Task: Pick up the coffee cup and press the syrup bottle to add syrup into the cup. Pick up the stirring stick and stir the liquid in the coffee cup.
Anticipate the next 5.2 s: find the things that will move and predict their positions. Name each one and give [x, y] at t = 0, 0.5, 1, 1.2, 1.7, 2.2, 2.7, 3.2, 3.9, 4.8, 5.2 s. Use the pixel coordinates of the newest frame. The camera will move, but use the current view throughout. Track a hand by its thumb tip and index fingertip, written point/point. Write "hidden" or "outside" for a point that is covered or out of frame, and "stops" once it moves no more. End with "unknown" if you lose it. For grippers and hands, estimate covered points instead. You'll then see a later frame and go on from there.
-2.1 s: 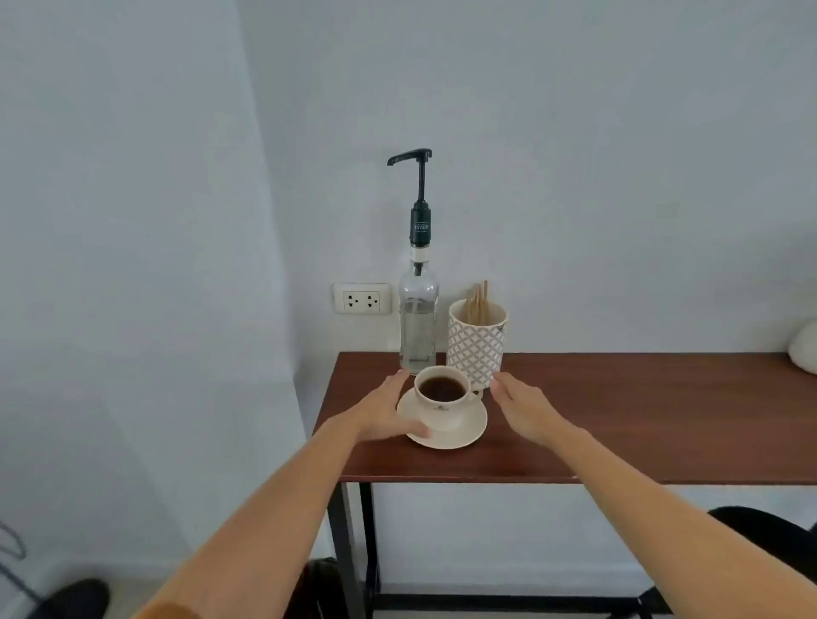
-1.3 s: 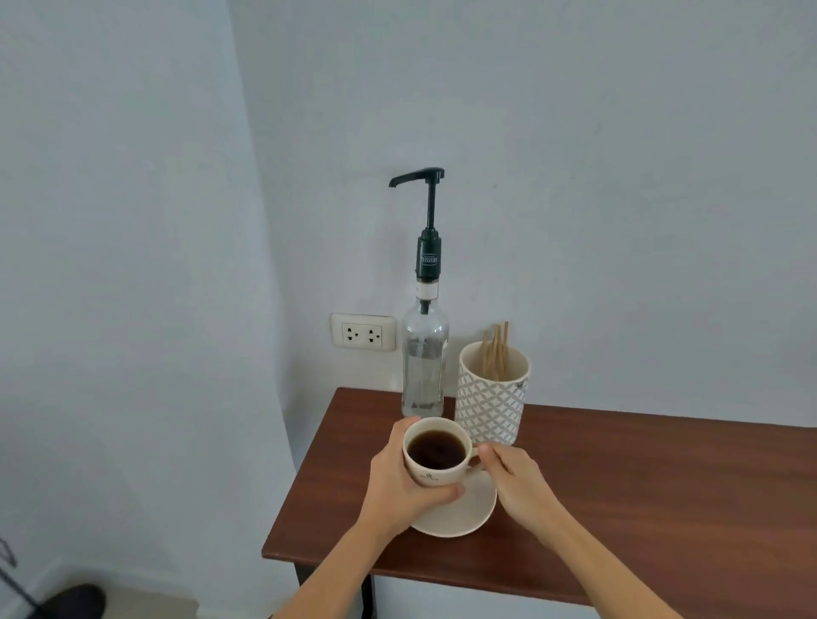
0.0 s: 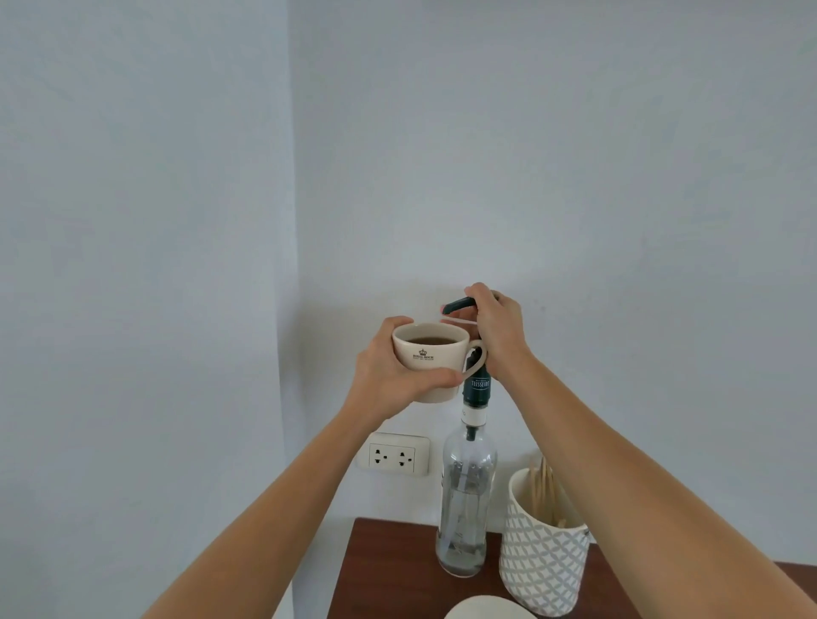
white coffee cup: [431, 355] [431, 353] [433, 355] [432, 356] [434, 358] [438, 354] [438, 352] [438, 354] [437, 354] [495, 555] outside
left hand: [457, 377]/[420, 326] [460, 376]/[422, 326] [461, 376]/[425, 327] [462, 377]/[425, 328] [462, 379]/[426, 330] [465, 374]/[429, 325] [465, 373]/[429, 325] [465, 374]/[429, 325] [465, 375]/[426, 326] [543, 618]/[486, 516] outside/[501, 594]
right hand: [465, 295]/[461, 307] [470, 297]/[461, 310] [474, 299]/[466, 315] [473, 301]/[466, 317] [473, 306]/[472, 322] [474, 294]/[465, 309] [476, 299]/[470, 314] [477, 303]/[469, 319] [473, 282]/[466, 306] [544, 527]/[524, 551] [556, 618]/outside

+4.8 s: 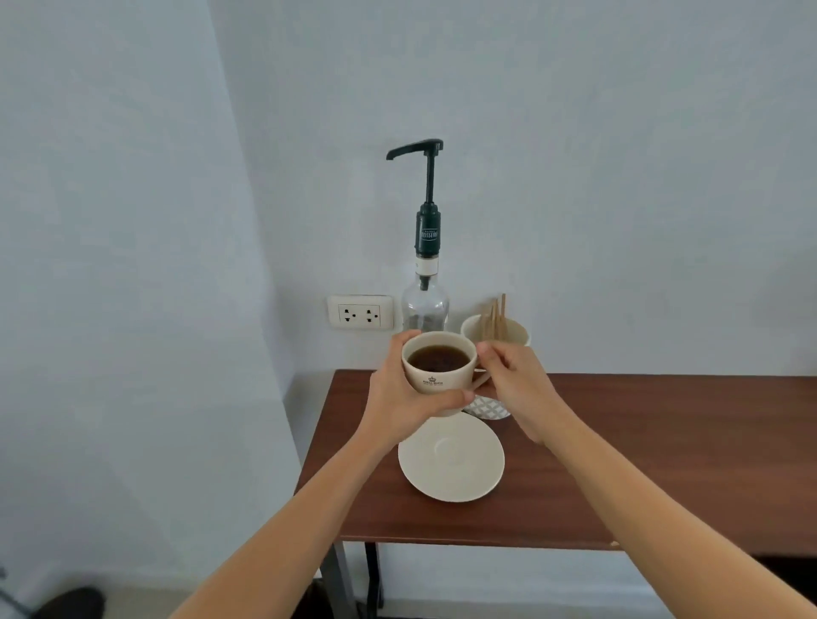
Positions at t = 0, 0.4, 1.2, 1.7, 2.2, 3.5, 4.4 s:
white coffee cup: [439, 368] [452, 429] stops
wooden stirring stick: hidden hidden hidden [550, 303] [485, 397] [465, 410] [444, 402]
left hand: [471, 400]/[431, 338] [492, 465]/[447, 397] [480, 455]/[427, 392] [479, 453]/[438, 398] stops
right hand: [480, 345]/[465, 365] [490, 412]/[470, 418] [507, 361]/[513, 328] [593, 273]/[579, 288] [485, 366]/[489, 384] [463, 356]/[467, 376] [451, 355]/[454, 377]

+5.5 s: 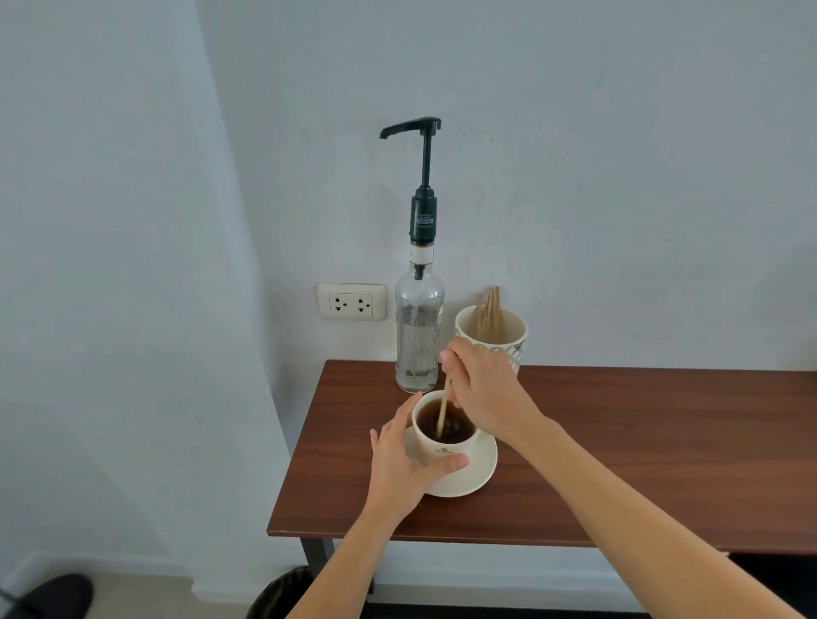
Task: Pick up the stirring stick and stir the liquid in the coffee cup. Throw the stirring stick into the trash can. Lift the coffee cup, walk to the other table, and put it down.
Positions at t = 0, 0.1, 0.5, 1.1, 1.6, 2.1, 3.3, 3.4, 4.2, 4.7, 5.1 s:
white coffee cup: [446, 428] [446, 426] [446, 427] [446, 428] [445, 429] [445, 429] [445, 429] [445, 429] [445, 429] [447, 452] [451, 470]
white saucer: [449, 458] [449, 458] [449, 458] [449, 458] [449, 458] [449, 458] [449, 458] [449, 458] [442, 453] [447, 474] [451, 494]
wooden stirring stick: [446, 400] [449, 388] [451, 402] [488, 383] [456, 359] [182, 565] hidden hidden hidden hidden hidden
left hand: [472, 448]/[430, 390] [472, 449]/[430, 391] [471, 447]/[429, 389] [477, 453]/[433, 393] [281, 427]/[285, 407] [172, 422]/[159, 402] [225, 401]/[211, 367] [258, 408]/[246, 369] [416, 459]/[401, 427] [414, 475]/[407, 438] [412, 489]/[417, 450]
right hand: [446, 348]/[452, 372] [450, 343]/[457, 365] [447, 347]/[455, 370] [510, 336]/[504, 352] [526, 339]/[509, 350] [226, 558]/[198, 566] [215, 541]/[212, 525] [281, 521]/[273, 509] [481, 461]/[483, 442] [479, 495]/[490, 456] [479, 516]/[494, 482]

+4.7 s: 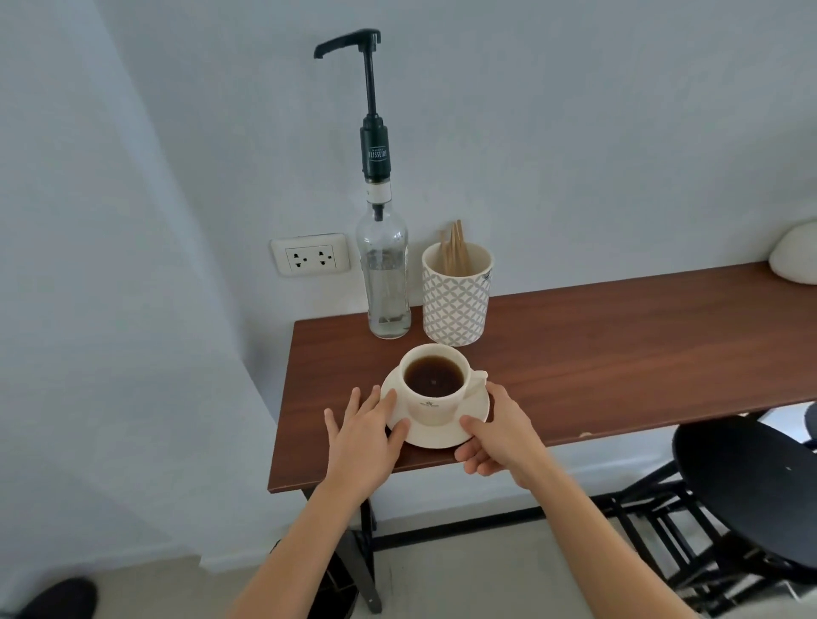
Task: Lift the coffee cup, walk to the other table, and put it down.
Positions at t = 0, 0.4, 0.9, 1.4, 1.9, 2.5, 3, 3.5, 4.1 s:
white coffee cup: [433, 384] [438, 400] [447, 423] [422, 444] outside hidden hidden hidden hidden
white saucer: [434, 406] [440, 423] [449, 444] [426, 462] outside hidden hidden hidden hidden
left hand: [404, 411]/[392, 380] [404, 424]/[403, 389] [412, 450]/[408, 406] [375, 482]/[370, 448] outside unknown
right hand: [468, 418]/[473, 382] [470, 436]/[479, 404] [478, 466]/[494, 429] [474, 475]/[471, 423] outside unknown

